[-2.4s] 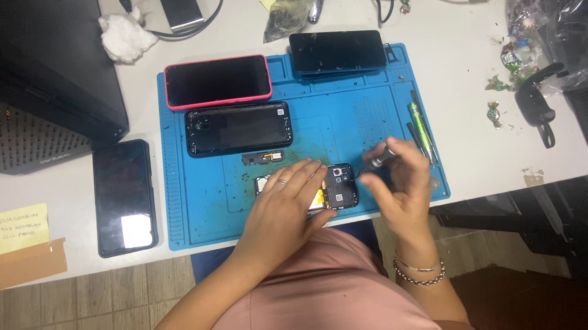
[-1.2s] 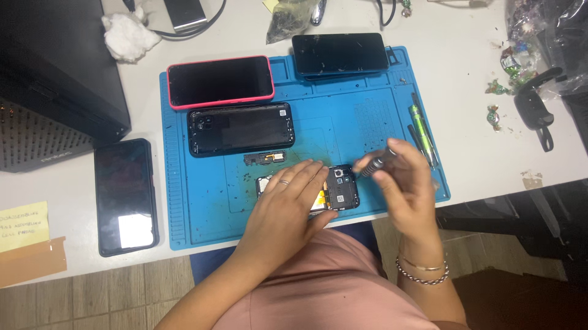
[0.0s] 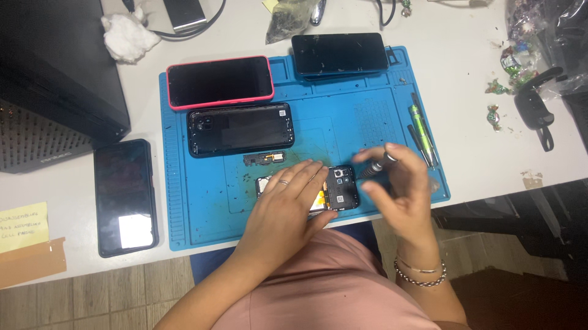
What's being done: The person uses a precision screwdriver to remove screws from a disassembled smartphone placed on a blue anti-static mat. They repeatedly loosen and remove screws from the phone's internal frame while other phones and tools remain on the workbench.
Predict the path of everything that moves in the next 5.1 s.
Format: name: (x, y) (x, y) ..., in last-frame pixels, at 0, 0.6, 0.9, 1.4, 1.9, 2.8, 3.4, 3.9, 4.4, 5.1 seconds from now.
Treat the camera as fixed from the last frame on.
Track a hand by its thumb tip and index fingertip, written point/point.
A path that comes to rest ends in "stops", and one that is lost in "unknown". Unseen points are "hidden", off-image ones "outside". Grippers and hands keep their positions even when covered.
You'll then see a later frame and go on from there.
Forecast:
right hand: (363, 185)/(386, 148) (381, 174)/(390, 149) (378, 176)/(387, 148) (359, 186)/(388, 153) (378, 173)/(398, 139) (362, 187)/(387, 148) (376, 175)/(387, 143) (360, 182)/(389, 147) (372, 174)/(394, 139) (376, 170)/(405, 133)

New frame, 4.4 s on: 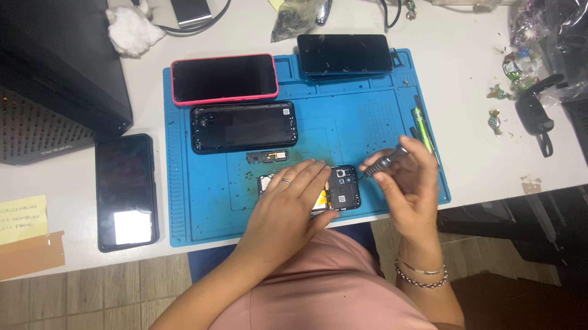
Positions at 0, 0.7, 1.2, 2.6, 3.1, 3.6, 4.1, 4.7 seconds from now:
gray precision screwdriver: (384, 162) (387, 161) (384, 164) (382, 172) (379, 180) stops
right hand: (376, 175)/(399, 140) (379, 171)/(410, 134) (376, 175)/(400, 143) (369, 181)/(400, 150) (378, 188)/(391, 164) (367, 193)/(388, 160) (371, 188)/(390, 159) (367, 199)/(392, 162)

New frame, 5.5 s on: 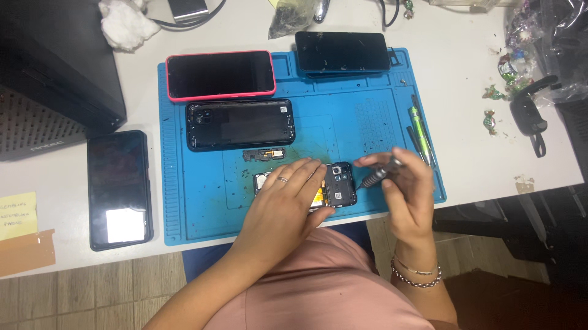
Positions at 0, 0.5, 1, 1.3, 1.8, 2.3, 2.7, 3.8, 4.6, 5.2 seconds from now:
gray precision screwdriver: (379, 174) (380, 175) (381, 172) (383, 170) (385, 169) (390, 167) (386, 167) (387, 169) (392, 171) (408, 167)
left hand: (332, 209)/(325, 167) (332, 209)/(325, 167) (332, 210)/(325, 167) (332, 210)/(325, 168) (333, 210)/(325, 169) (336, 215)/(326, 170) (336, 205)/(340, 174) (343, 197)/(352, 179) (348, 198)/(355, 186) (325, 146)/(329, 146)
right hand: (388, 180)/(393, 153) (392, 178)/(394, 157) (379, 182)/(394, 150) (376, 179)/(399, 149) (378, 176)/(403, 147) (383, 173)/(413, 144) (379, 174)/(408, 140) (377, 177)/(406, 144) (385, 177)/(420, 145) (402, 172)/(444, 143)

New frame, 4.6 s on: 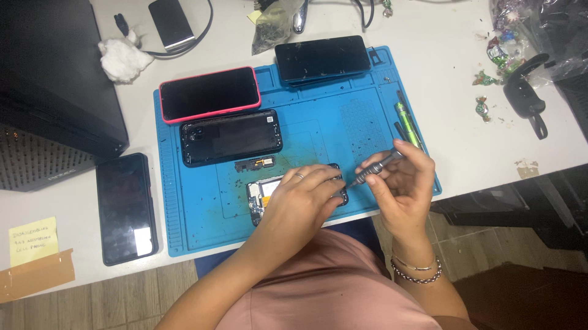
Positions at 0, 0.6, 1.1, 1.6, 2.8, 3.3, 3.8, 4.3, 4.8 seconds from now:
gray precision screwdriver: (376, 168) (391, 163) (389, 163) (368, 176) (359, 184) stops
left hand: (336, 199)/(342, 186) (312, 150)/(315, 150) (319, 164)/(319, 161) (333, 209)/(339, 187) stops
right hand: (370, 175)/(399, 140) (385, 168)/(423, 135) (382, 168)/(418, 135) (360, 184)/(379, 150) (359, 192)/(359, 164) (353, 202)/(366, 162) (362, 187)/(364, 157) (356, 192)/(368, 153) (350, 194)/(368, 159)

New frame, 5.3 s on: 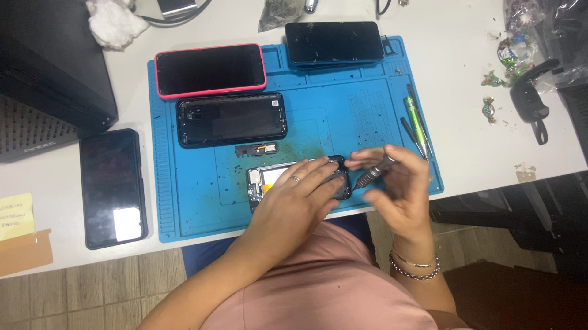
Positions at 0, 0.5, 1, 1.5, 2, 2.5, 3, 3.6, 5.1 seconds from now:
gray precision screwdriver: (374, 171) (375, 175) (375, 174) (374, 175) (373, 173) (385, 171) (393, 173) (407, 166) (352, 180)
left hand: (337, 200)/(343, 180) (336, 200)/(343, 180) (336, 200)/(343, 180) (335, 201)/(342, 181) (335, 201)/(343, 180) (335, 202)/(343, 181) (343, 190)/(349, 184) (321, 128)/(321, 133) (319, 207)/(334, 166)
right hand: (364, 190)/(388, 146) (376, 184)/(388, 154) (380, 181)/(390, 152) (384, 178)/(389, 153) (368, 186)/(387, 149) (374, 181)/(410, 145) (380, 181)/(430, 145) (393, 171)/(449, 137) (342, 193)/(374, 155)

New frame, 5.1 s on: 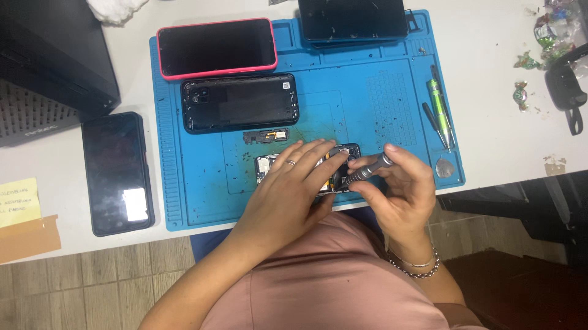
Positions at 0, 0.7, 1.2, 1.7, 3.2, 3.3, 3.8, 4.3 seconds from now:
gray precision screwdriver: (366, 171) (357, 182) (352, 182) (353, 179) (358, 179) (355, 175) (357, 173) (358, 177)
right hand: (354, 185)/(391, 145) (353, 191)/(365, 161) (349, 201)/(368, 160) (340, 193)/(367, 158) (347, 202)/(374, 155) (353, 187)/(373, 151) (347, 187)/(377, 146) (343, 189)/(373, 154)

